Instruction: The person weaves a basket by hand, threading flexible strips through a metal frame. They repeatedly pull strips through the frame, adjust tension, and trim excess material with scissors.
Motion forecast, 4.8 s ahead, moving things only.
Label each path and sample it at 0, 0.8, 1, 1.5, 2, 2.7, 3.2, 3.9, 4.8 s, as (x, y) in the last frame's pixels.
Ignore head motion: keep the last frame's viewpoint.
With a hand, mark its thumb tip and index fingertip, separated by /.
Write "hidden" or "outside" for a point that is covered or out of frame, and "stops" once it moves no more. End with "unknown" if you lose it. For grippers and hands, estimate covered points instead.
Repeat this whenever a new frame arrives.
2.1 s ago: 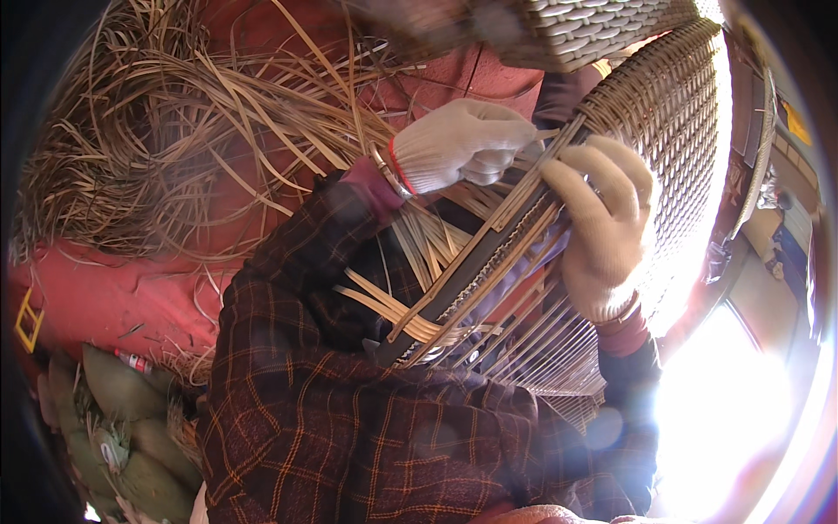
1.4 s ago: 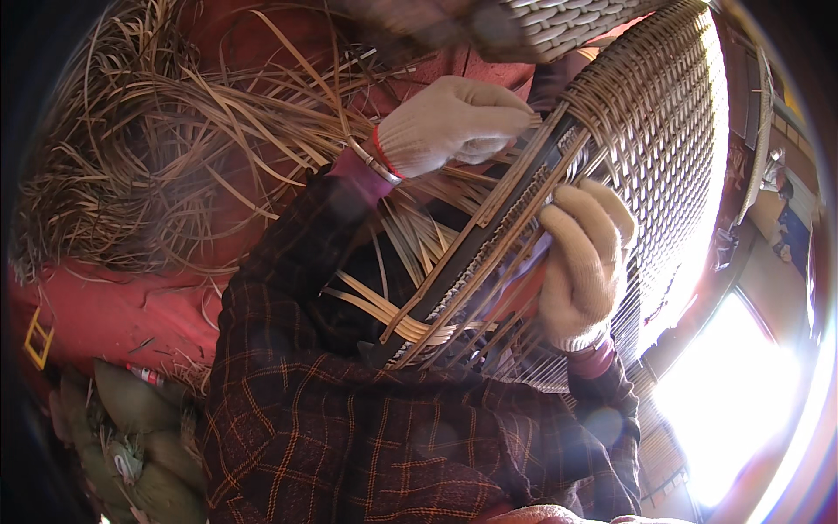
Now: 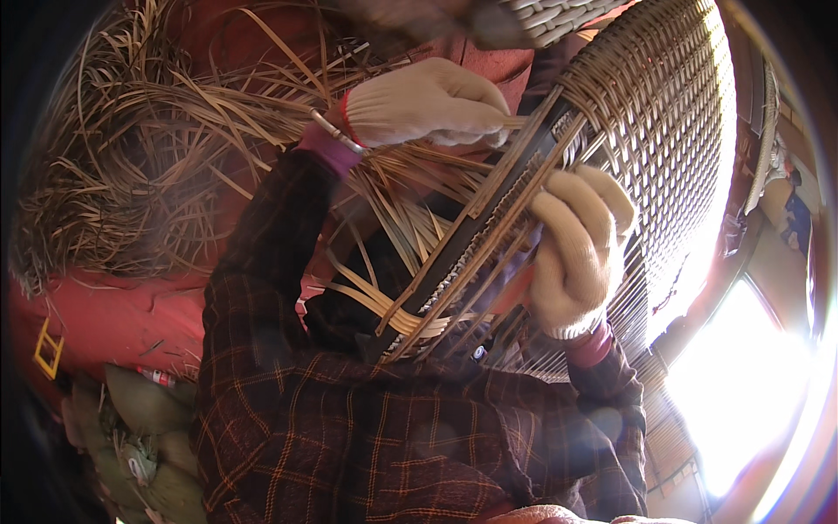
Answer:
tan weaving strip: (521, 123) (521, 124) (512, 122) (525, 120) (567, 108) (548, 145) (547, 142) (552, 85) (497, 106)
left hand: (513, 122)/(511, 143) (482, 131)/(490, 141) (461, 124)/(472, 128) (477, 77)/(493, 64) (543, 109)/(542, 101) (514, 138)/(533, 128) (518, 127)/(526, 111) (506, 66)/(510, 48) (471, 95)/(467, 89)
right hand: (545, 231)/(541, 193) (582, 205)/(583, 176) (573, 134)/(584, 133) (576, 130)/(582, 157) (623, 174)/(595, 165) (589, 204)/(557, 154) (596, 164)/(562, 130) (619, 166)/(614, 125) (560, 167)/(553, 142)

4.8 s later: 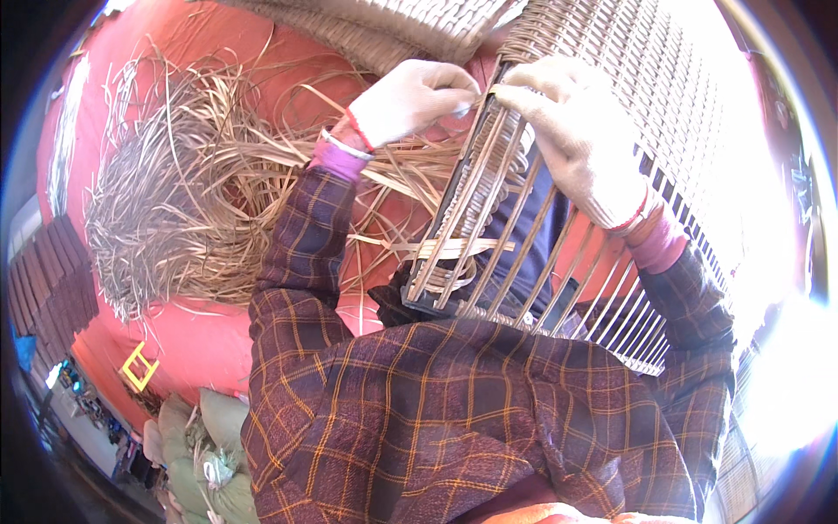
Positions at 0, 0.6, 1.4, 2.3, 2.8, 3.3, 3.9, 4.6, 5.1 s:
wicker basket on metal frame: (609, 164) (630, 150) (626, 142) (636, 152) (613, 167) (619, 158) (632, 167) (627, 171) (628, 176)
tan weaving strip: (482, 94) (493, 101) (490, 102) (507, 64) (514, 109) (518, 97) (536, 97) (523, 97) (523, 109)
left hand: (469, 97)/(473, 96) (528, 102)/(535, 110) (504, 104)/(506, 100) (499, 63)/(503, 67) (507, 108)/(520, 109) (499, 76)/(516, 84) (538, 59)/(567, 66) (510, 88)/(511, 73) (508, 111)/(509, 98)
right hand: (541, 118)/(509, 94) (494, 224)/(480, 184) (489, 223)/(478, 186) (452, 187)/(462, 174) (438, 265)/(475, 252) (438, 262)/(467, 251) (441, 258)/(465, 252) (434, 254)/(458, 250) (427, 253)/(466, 249)

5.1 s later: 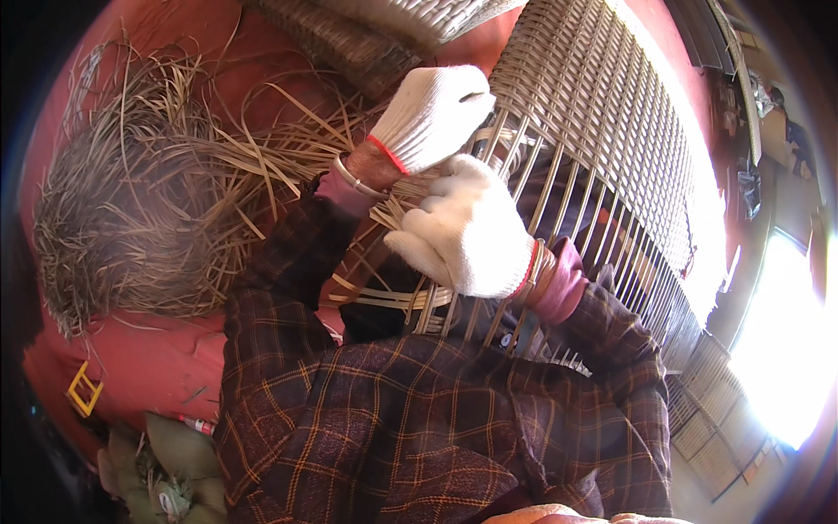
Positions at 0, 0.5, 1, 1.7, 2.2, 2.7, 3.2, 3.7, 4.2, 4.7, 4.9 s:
wicker basket on metal frame: (596, 170) (606, 181) (610, 170) (606, 184) (592, 177) (581, 164) stops
tan weaving strip: (495, 107) (500, 103) (490, 91) (464, 95) (473, 89) (478, 86) (439, 90) (434, 96) (425, 96) (446, 44) (607, 135)
left hand: (480, 108)/(481, 96) (487, 104)/(487, 90) (480, 98)/(476, 89) (454, 90)/(450, 81) (461, 92)/(458, 81) (454, 79)/(446, 75) (465, 120)/(475, 125) (463, 107)/(459, 118) (424, 99)/(421, 101) (327, 2)/(331, 10) unknown
right hand: (397, 246)/(437, 241) (540, 105)/(536, 89) (381, 262)/(423, 251) (354, 283)/(391, 266) (356, 281)/(388, 271) (515, 104)/(509, 82) (580, 93)/(572, 71) (574, 93)/(568, 69) (556, 95)/(545, 70) (577, 93)/(557, 63) (641, 146)/(580, 78)

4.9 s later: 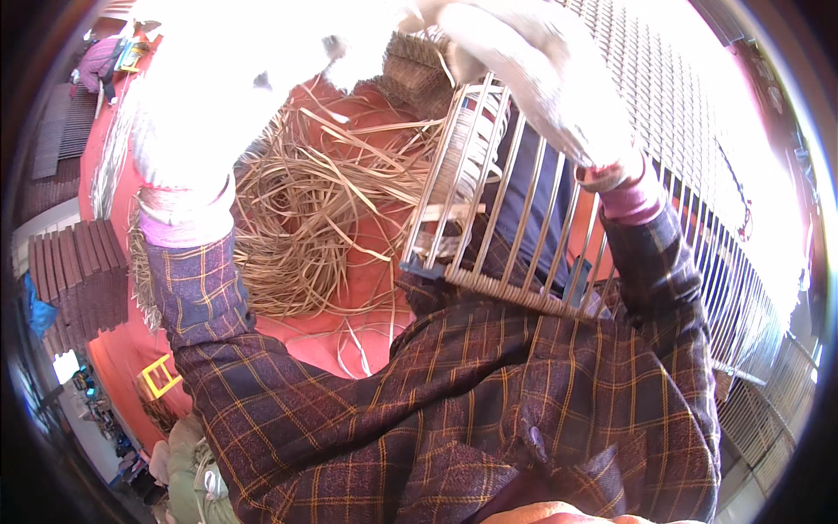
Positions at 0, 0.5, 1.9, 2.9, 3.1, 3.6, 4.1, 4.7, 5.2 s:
tan weaving strip: (399, 26) (214, 187) (329, 65) (454, 90) (448, 98) (457, 91) (484, 95) (498, 110) (534, 137)
left hand: (254, 26)/(310, 16) (88, 205)/(89, 184) (266, 2)/outside (429, 68)/(436, 82) (437, 88)/(432, 95) (454, 95)/(459, 92) (477, 85)/(481, 92) (487, 117)/(495, 108) (525, 138)/(534, 122)
right hand: (460, 25)/(434, 21) (545, 4)/(545, 8) (359, 5)/(351, 13) (485, 92)/(474, 107) (464, 102)/(454, 117) (466, 98)/(460, 111) (507, 98)/(496, 101) (501, 120)/(499, 135) (560, 141)/(550, 144)

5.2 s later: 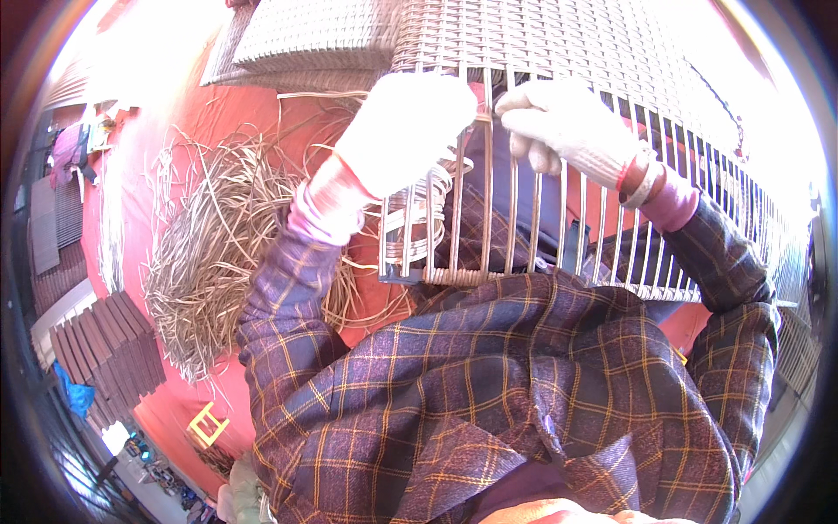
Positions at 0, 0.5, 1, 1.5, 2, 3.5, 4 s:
tan weaving strip: (482, 117) (485, 113) (527, 120) (574, 135) (604, 132) (643, 177) (675, 171)
left hand: (470, 121)/(477, 100) (472, 124)/(479, 108) (489, 132)/(493, 119) (543, 141)/(571, 130) (565, 141)/(577, 125) (636, 174)/(645, 165) (664, 181)/(665, 174)
right hand: (510, 112)/(504, 118) (495, 110)/(495, 131) (547, 129)/(526, 126) (593, 132)/(586, 146) (626, 135)/(617, 142) (654, 172)/(646, 135) (691, 175)/(680, 157)

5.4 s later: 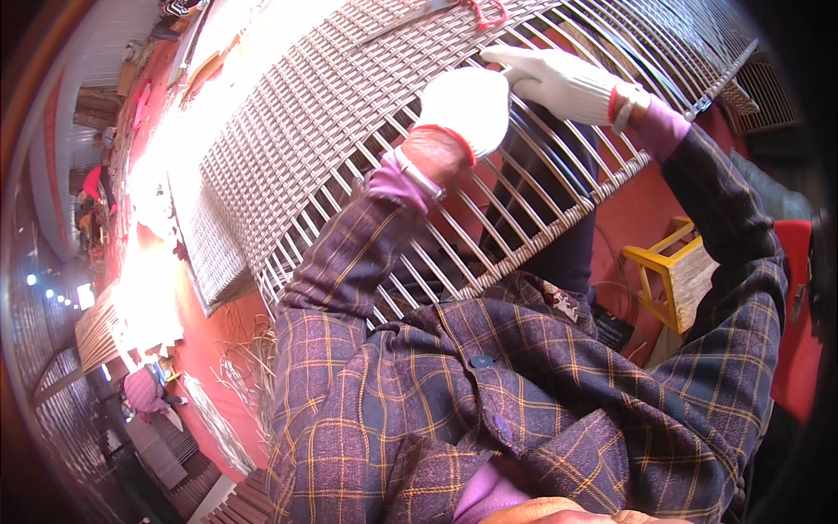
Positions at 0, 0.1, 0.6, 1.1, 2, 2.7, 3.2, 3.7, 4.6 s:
tan weaving strip: (508, 81) (511, 78) (537, 64) (535, 56) (576, 41) (566, 30) (567, 14) (591, 8) hidden
red-handled scissors: (445, 8) (445, 8) (445, 8) (445, 8) (445, 8) (445, 8) (445, 8) (445, 8) (464, 11)
left hand: (500, 99)/(487, 97) (510, 97)/(498, 94) (524, 77)/(520, 73) (537, 66)/(530, 59) (562, 44)/(554, 42) (556, 39)/(549, 35) (572, 33)/(556, 32) (587, 15)/(574, 12) (432, 10)/(428, 1)
right hand: (509, 73)/(484, 57) (506, 79)/(482, 58) (539, 47)/(519, 36) (537, 44)/(515, 30) (568, 16)/(551, 1) (583, 24)/(568, 5) (567, 18)/(556, 6) (598, 3)/outside (596, 7)/outside

